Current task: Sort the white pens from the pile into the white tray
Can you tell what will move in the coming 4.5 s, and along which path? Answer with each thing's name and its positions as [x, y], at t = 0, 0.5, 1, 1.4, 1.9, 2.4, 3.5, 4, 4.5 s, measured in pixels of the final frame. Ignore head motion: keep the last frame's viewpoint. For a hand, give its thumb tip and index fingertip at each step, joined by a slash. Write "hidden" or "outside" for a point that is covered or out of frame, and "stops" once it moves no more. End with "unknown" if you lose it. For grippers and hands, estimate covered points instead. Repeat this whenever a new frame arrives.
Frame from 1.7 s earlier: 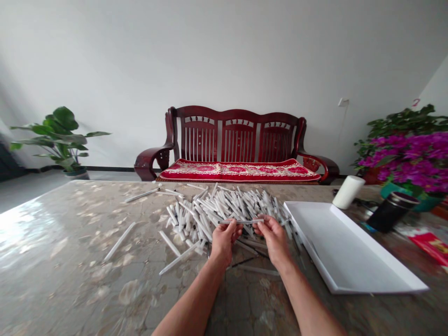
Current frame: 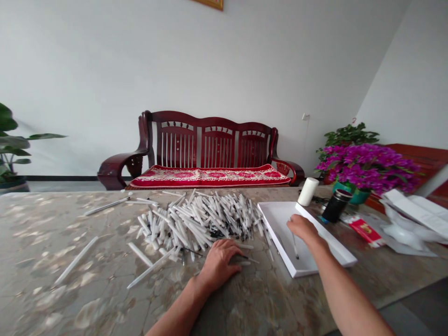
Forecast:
white pen: [295, 243] [291, 242] [287, 242] stops
white pen: hidden hidden hidden hidden hidden hidden [211, 230] [208, 230] [205, 222]
black ink refill: hidden hidden hidden hidden hidden hidden hidden [223, 233] [246, 219]
left hand: [241, 268]/[244, 257] [233, 256]/[238, 253] [225, 248]/[231, 247] [218, 249]/[220, 245] [218, 244]/[219, 244] [213, 241]/[216, 239] [209, 225]/[211, 229] [206, 224]/[206, 227] [203, 227]/[207, 224]
right hand: [289, 225]/[292, 227] [277, 244]/[277, 240] [273, 233]/[273, 230] [234, 235]/[231, 230] [231, 233]/[231, 233] [232, 233]/[233, 235] [236, 233]/[231, 235] [229, 234]/[222, 232] [259, 216]/[256, 218]

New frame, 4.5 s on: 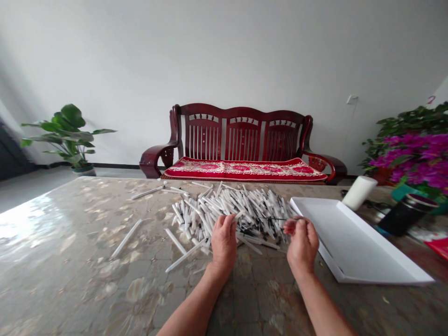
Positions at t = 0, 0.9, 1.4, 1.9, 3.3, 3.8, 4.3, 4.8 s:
white pen: [235, 217] [244, 224] [251, 230] [260, 225] [246, 228] stops
black ink refill: [282, 219] [271, 220] hidden hidden hidden hidden hidden hidden
left hand: [233, 222]/[238, 219] [238, 227]/[244, 222] [245, 232]/[253, 227] [251, 228]/[254, 230] [248, 223]/[245, 227] [247, 222]/[243, 226] [249, 224]/[246, 227] [251, 227]/[247, 230]
right hand: [300, 219]/[294, 220] [296, 219]/[291, 220] [264, 229]/[254, 227] [273, 229]/[265, 223] [262, 227]/[260, 224] [261, 227]/[259, 225] [260, 227]/[259, 227] [265, 224]/[261, 235]

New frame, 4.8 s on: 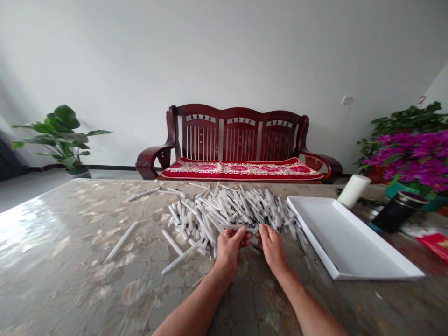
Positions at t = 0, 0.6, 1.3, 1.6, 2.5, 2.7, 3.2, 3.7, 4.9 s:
white pen: [243, 228] [243, 228] [243, 228] [243, 228] [245, 236] [243, 226] [244, 223] [245, 224] [315, 214]
left hand: [247, 226]/[244, 229] [248, 226]/[245, 229] [249, 227]/[246, 230] [249, 226]/[246, 231] [244, 223]/[243, 229] [239, 219]/[236, 222] [240, 220]/[236, 222] [243, 223]/[238, 224] [250, 241]/[252, 240]
right hand: [262, 223]/[257, 235] [258, 227]/[258, 238] [259, 226]/[258, 236] [258, 226]/[257, 235] [259, 228]/[251, 226] [260, 230]/[250, 230] [267, 221]/[267, 220] [259, 225]/[258, 224] [321, 198]/[317, 203]

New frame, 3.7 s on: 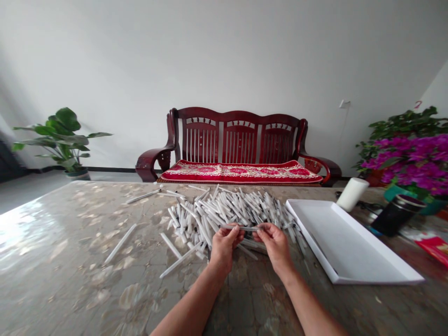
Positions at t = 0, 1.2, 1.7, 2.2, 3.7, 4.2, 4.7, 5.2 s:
white pen: [244, 228] [314, 218] [335, 252] [321, 249] stops
black ink refill: hidden hidden hidden hidden [258, 248] [258, 248] [262, 242] [263, 238]
left hand: [242, 226]/[238, 227] [249, 245]/[251, 243] [248, 243]/[251, 244] [247, 242]/[251, 242] [237, 225]/[238, 232] [235, 223]/[234, 230] [234, 223]/[233, 229] [249, 229]/[247, 236]
right hand: [258, 229]/[258, 228] [320, 201]/[316, 207] [318, 231]/[316, 228] [322, 237]/[317, 235] [272, 252]/[267, 255] [280, 258]/[271, 255] [278, 248]/[268, 245] [270, 242]/[262, 238]

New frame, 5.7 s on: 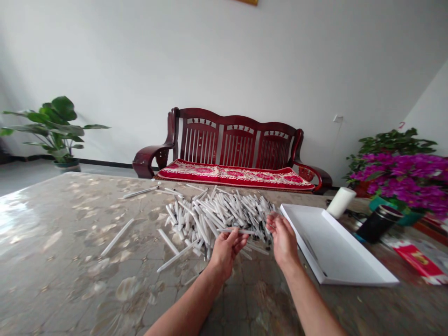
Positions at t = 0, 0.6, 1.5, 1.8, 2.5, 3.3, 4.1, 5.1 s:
right hand: [276, 218]/[270, 214] [269, 244]/[265, 244] [257, 238]/[256, 237] [257, 236]/[255, 238] [259, 233]/[254, 242] [257, 235]/[254, 244] [255, 235]/[253, 244] [262, 236]/[256, 233]

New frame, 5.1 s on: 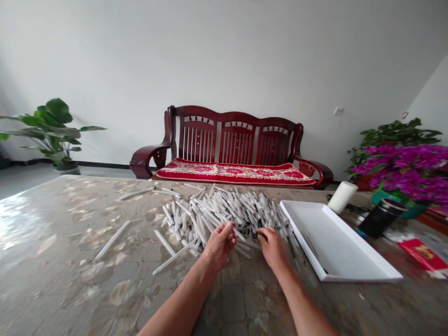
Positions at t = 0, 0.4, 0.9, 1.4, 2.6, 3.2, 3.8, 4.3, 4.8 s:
white pen: [234, 231] [222, 227] [224, 228] [226, 229] [239, 231] [240, 230] [239, 232] [243, 232] [275, 221]
left hand: [236, 221]/[234, 227] [223, 219]/[220, 223] [225, 220]/[222, 227] [230, 222]/[227, 228] [239, 227]/[234, 230] [238, 227]/[233, 231] [242, 230]/[237, 231] [243, 231]/[238, 231] [245, 233]/[239, 230]
right hand: [261, 234]/[255, 232] [253, 243]/[245, 238] [254, 248]/[244, 243] [284, 234]/[283, 226] [255, 232]/[257, 231] [256, 232]/[257, 231] [254, 235]/[255, 235] [255, 234]/[255, 230] [290, 217]/[287, 215]

